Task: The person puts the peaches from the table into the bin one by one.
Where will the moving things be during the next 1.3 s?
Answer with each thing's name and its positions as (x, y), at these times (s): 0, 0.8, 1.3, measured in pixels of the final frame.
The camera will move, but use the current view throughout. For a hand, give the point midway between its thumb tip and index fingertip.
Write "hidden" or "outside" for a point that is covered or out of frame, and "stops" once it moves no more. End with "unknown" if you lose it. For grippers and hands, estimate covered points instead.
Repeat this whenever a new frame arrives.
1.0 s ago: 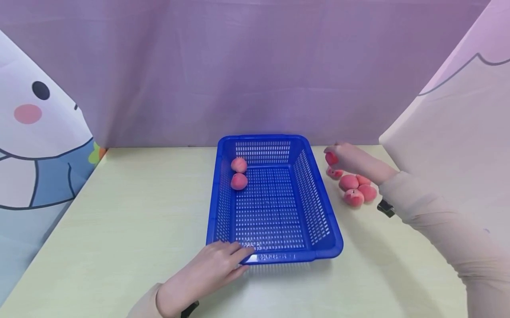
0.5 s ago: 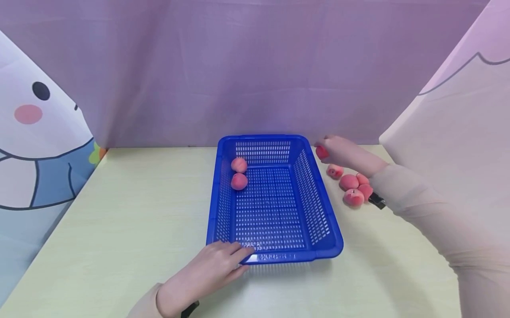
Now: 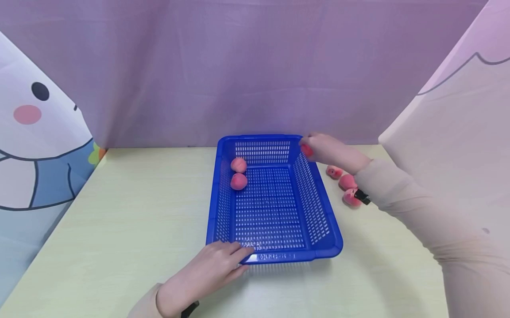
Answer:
pink-red peach: (307, 150) (278, 155) hidden
right hand: (303, 152) (273, 158) unknown

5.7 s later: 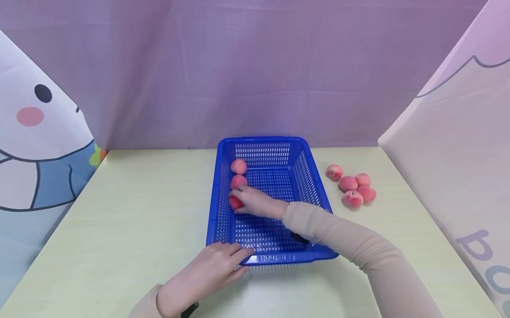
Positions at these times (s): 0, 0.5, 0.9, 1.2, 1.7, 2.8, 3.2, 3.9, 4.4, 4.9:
right hand: (229, 204) (229, 204) (229, 200) (231, 196) (235, 191) (262, 182) (278, 172) (308, 166) (328, 165) (341, 173)

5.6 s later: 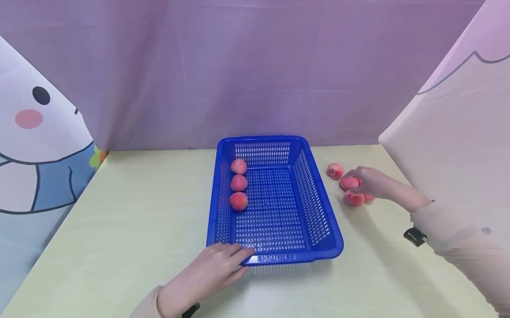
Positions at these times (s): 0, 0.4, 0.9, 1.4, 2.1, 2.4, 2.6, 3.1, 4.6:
pink peach with dark stem: (354, 199) (354, 199) (354, 199) (353, 197) (353, 197) (353, 197) (353, 197) (353, 195) (345, 169)
right hand: (346, 187) (350, 192) (350, 195) (347, 200) (347, 200) (347, 200) (347, 199) (346, 198) (343, 170)

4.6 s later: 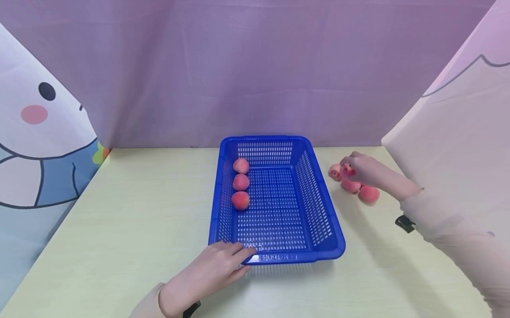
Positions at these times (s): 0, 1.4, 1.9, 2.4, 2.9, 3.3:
pink peach with dark stem: (348, 170) (316, 154) (301, 155) (285, 158) (272, 163) (265, 171)
right hand: (346, 171) (310, 156) (295, 157) (279, 161) (267, 166) (259, 173)

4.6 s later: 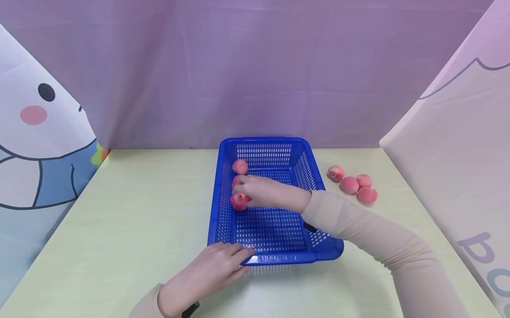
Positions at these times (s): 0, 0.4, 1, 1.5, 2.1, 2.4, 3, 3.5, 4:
pink peach with dark stem: (242, 199) (241, 205) (239, 213) (239, 218) stops
right hand: (237, 202) (236, 210) (234, 218) (234, 223) (234, 228) (234, 228) (233, 228) (233, 226) (233, 214)

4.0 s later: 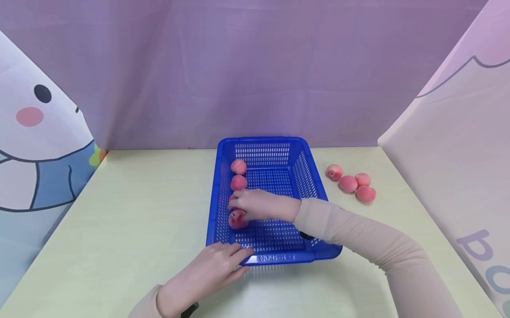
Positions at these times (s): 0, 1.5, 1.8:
right hand: (232, 215) (272, 156) (288, 146)

